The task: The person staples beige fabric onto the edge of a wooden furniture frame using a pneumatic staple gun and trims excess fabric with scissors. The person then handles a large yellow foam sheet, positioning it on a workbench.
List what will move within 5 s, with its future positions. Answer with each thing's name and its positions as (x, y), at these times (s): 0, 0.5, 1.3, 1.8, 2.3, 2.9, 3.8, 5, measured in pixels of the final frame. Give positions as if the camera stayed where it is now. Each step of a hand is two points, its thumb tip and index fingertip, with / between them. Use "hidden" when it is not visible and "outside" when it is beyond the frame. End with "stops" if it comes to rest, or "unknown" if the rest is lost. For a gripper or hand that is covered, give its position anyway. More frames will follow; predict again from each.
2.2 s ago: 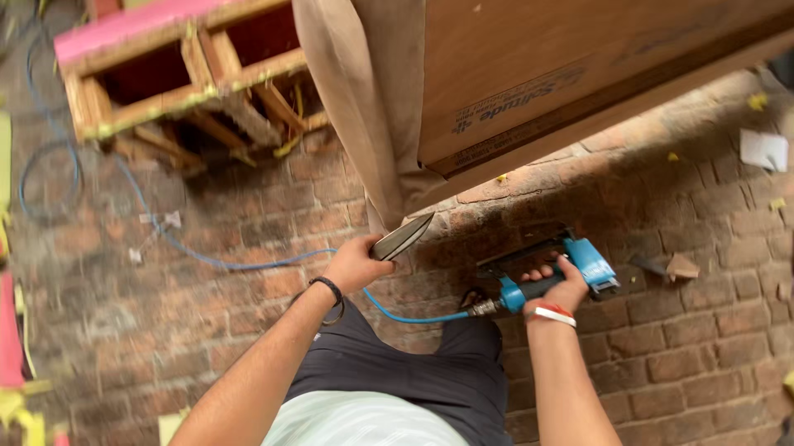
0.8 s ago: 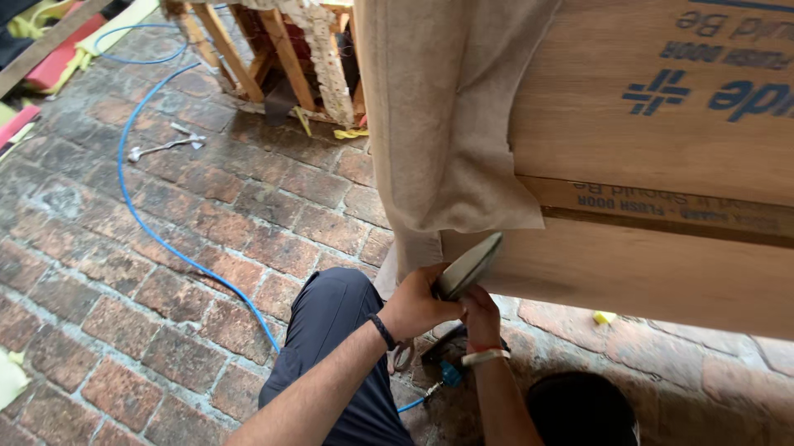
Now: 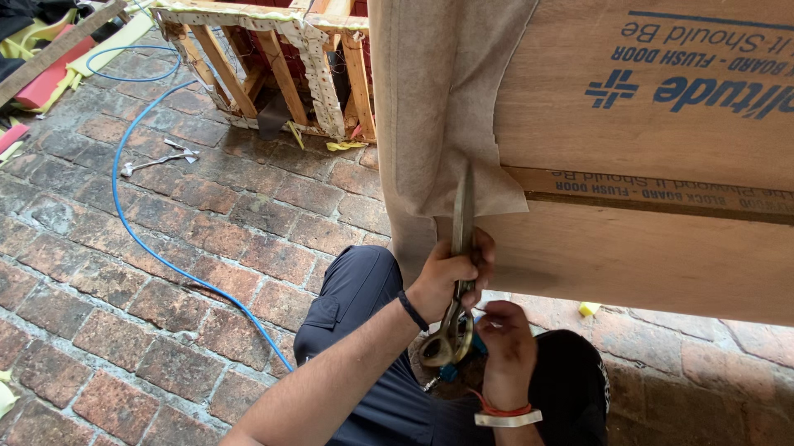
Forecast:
blue pneumatic staple gun: (462, 357) (462, 357) (462, 357) (462, 357) (462, 357) (470, 330) (593, 309) (479, 196)
brass-handled scissors: (459, 282) (506, 300) (409, 430) hidden hidden (398, 405) stops
beige upholstery fabric: (440, 118) (440, 118) (434, 111) (441, 97) (428, 101) (422, 167) (430, 96) (458, 63)
blue air hose: (143, 245) (143, 245) (143, 245) (143, 245) (143, 245) (143, 245) (242, 251) (265, 231)
left hand: (474, 271)/(488, 259) (487, 266)/(466, 214) (452, 216)/(445, 181) (435, 171)/(376, 133) (428, 167)/(372, 135) (415, 165)/(361, 141) (422, 171)/(368, 141) (432, 168)/(374, 143)
right hand: (478, 327)/(484, 307) (485, 356)/(492, 364) (449, 431)/(435, 410) (451, 204)/(456, 163) (447, 220)/(451, 185) (455, 333)/(457, 337) (569, 291)/(597, 261) (508, 225)/(502, 188)

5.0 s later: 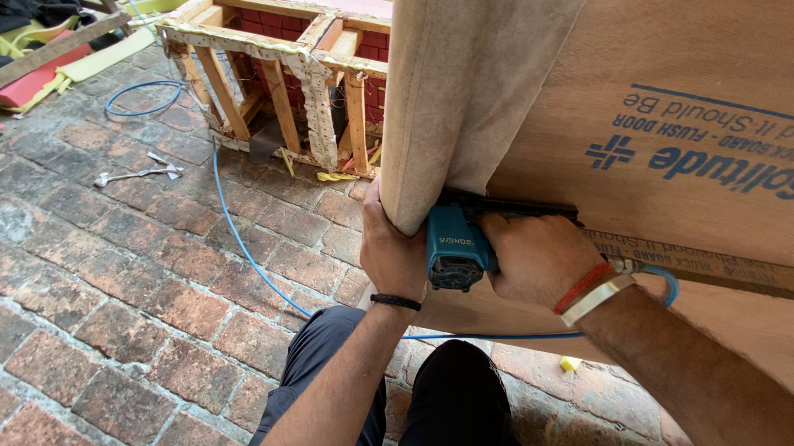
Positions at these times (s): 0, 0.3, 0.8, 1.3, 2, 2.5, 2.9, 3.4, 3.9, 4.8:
blue pneumatic staple gun: (478, 242) (488, 219) (525, 212) (504, 208) (504, 220) (506, 230) (524, 264) (528, 278) (519, 282) (442, 302)
beige upholstery fabric: (457, 111) (461, 104) (462, 119) (456, 123) (449, 146) (451, 162) (453, 169) stops
blue air hose: (248, 258) (244, 252) (226, 259) (223, 250) (226, 244) (218, 266) (201, 274) (195, 285) (188, 288) (183, 276)
left hand: (429, 209)/(374, 179) (435, 209)/(378, 178) (431, 218)/(383, 177) (435, 222)/(381, 179) (433, 242)/(381, 215) (443, 253)/(432, 249) (435, 259)/(448, 262) (451, 269)/(457, 272) (435, 251)/(426, 258) (423, 254)/(419, 256)
right hand: (501, 273)/(496, 235) (507, 254)/(492, 197) (496, 235)/(515, 245) (480, 228)/(485, 236) (485, 247)/(478, 239) (478, 250)/(475, 244) (499, 283)/(493, 258) (500, 298)/(501, 273) (490, 303)/(500, 302) (431, 321)/(452, 285)

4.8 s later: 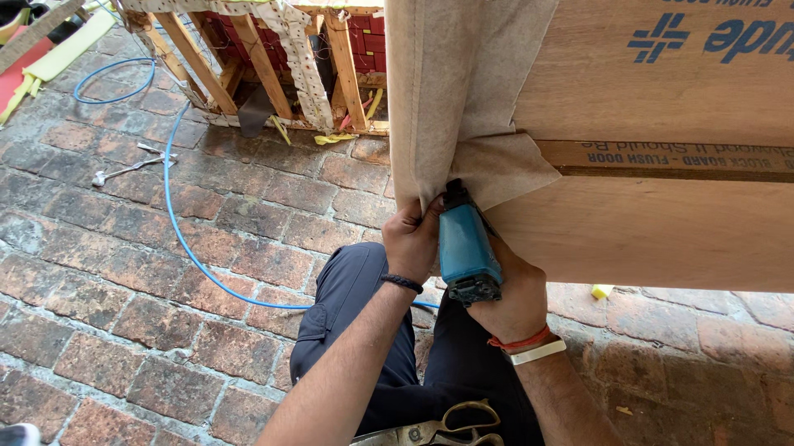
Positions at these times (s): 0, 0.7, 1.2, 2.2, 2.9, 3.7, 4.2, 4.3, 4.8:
blue pneumatic staple gun: (469, 248) (484, 250) (451, 251) (447, 256) (451, 263) (463, 269) (565, 259) (573, 251) (726, 204)
brass-handled scissors: (432, 431) (432, 431) (432, 431) (432, 431) (432, 431) (432, 431) outside outside outside
beige upholstery fabric: (459, 109) (459, 109) (462, 113) (476, 114) (485, 124) (473, 123) (461, 100) stops
blue air hose: (196, 260) (197, 265) (195, 258) (193, 264) (187, 255) (195, 252) (194, 254) (190, 247) (110, 204)
left hand: (440, 201)/(436, 205) (430, 195)/(427, 206) (422, 196)/(418, 212) (423, 213)/(421, 206) (444, 228)/(445, 227) (425, 234)/(430, 230) (443, 416)/(438, 402) (446, 435)/(442, 419) outside
right hand: (460, 269)/(478, 228) (468, 268)/(480, 239) (435, 269)/(456, 232) (444, 283)/(457, 237) (452, 289)/(464, 236) (469, 303)/(477, 245) (520, 269)/(537, 250) (526, 256)/(543, 243) (624, 212)/(623, 223)

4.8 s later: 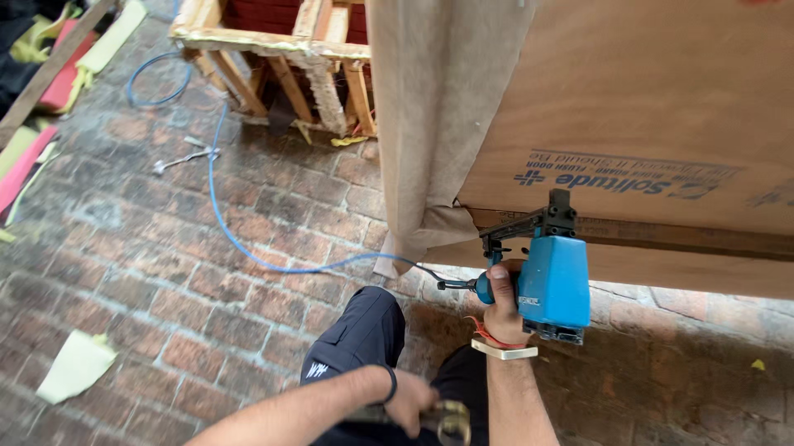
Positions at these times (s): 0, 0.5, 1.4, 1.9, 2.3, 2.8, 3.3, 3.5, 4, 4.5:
blue pneumatic staple gun: (543, 270) (503, 264) outside outside outside outside outside outside outside outside
brass-handled scissors: (422, 419) (271, 407) outside outside outside outside outside stops
blue air hose: (254, 258) (190, 259) outside outside outside outside outside outside outside outside
left hand: (416, 433)/(429, 418) (297, 426)/(314, 400) outside outside outside outside outside outside outside outside
right hand: (498, 269)/(501, 272) (460, 293)/(480, 275) outside outside outside outside outside outside outside outside

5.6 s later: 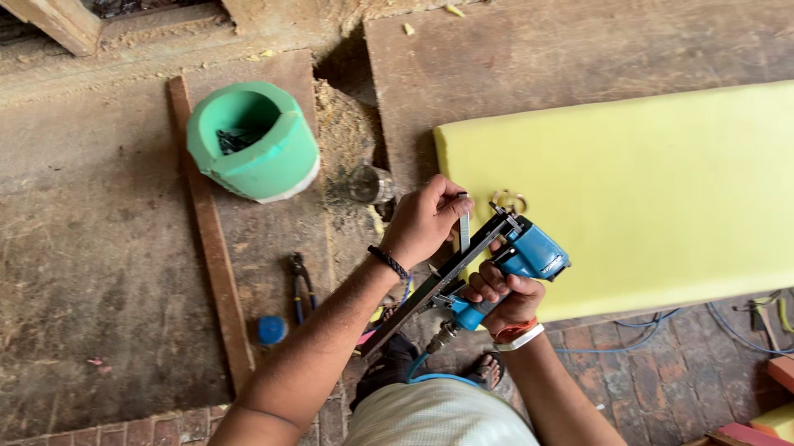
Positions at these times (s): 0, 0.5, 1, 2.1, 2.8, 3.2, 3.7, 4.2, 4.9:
blue pneumatic staple gun: (499, 265) (625, 305) (620, 286) outside outside outside outside outside outside
brass-handled scissors: (500, 217) (500, 217) (500, 217) (500, 217) (500, 217) (500, 217) (500, 217) (497, 237) outside
blue air hose: (419, 369) (508, 403) (520, 399) outside outside outside outside outside outside
strip of staples: (464, 225) (594, 298) hidden hidden hidden hidden hidden hidden hidden
left hand: (469, 205)/(461, 200) (602, 281)/(600, 263) (571, 253)/(568, 270) (608, 381)/(606, 393) outside outside (525, 274)/(514, 257) (489, 235)/(479, 235) outside
right hand: (517, 279)/(494, 247) (640, 322)/(624, 286) (637, 299)/(616, 267) outside outside outside outside outside outside

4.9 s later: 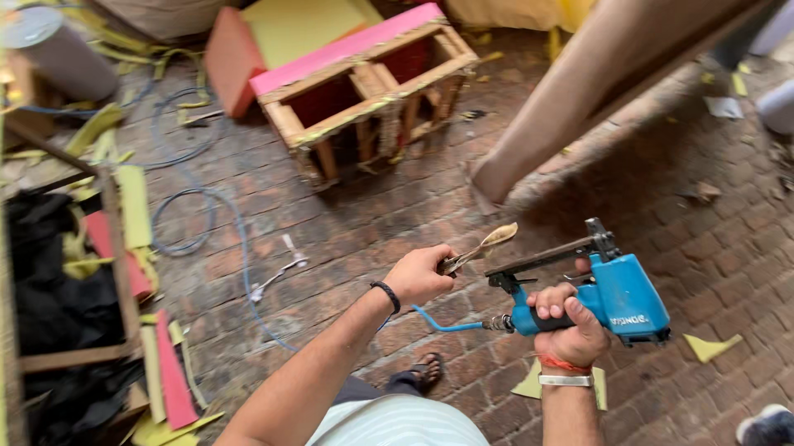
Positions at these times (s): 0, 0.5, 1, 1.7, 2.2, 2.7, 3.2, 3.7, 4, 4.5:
blue pneumatic staple gun: (589, 292) (752, 249) (740, 154) (621, 158) (599, 160) (580, 166) (616, 138) (601, 148) (615, 132) (587, 158)
brass-handled scissors: (457, 260) (610, 190) (653, 123) (592, 176) (588, 199) (600, 189) (600, 189) (556, 204) (577, 223) (571, 227)
beige upholstery fabric: (571, 93) (571, 93) (571, 93) (571, 93) (571, 93) (571, 93) (571, 93) (571, 93) (571, 93) (569, 124)
blue air hose: (254, 310) (429, 214) (499, 156) (532, 176) (527, 212) (512, 229) (516, 224) (511, 227) (514, 226) (488, 225)
left hand: (450, 281)/(454, 267) (581, 223)/(575, 219) (617, 166)/(599, 166) (558, 219)/(550, 215) (556, 243)/(547, 240) (543, 190)/(537, 188) (550, 200)/(535, 201) (535, 222)/(531, 214) (558, 221)/(555, 229) (532, 164)/(527, 161)
right hand: (577, 305)/(582, 263) (750, 253)/(746, 229) (739, 147)/(729, 141) (629, 156)/(608, 153) (599, 170)/(581, 158) (574, 177)/(575, 178) (617, 142)/(611, 131) (607, 152)/(597, 141) (624, 139)/(615, 125) (571, 164)/(572, 159)

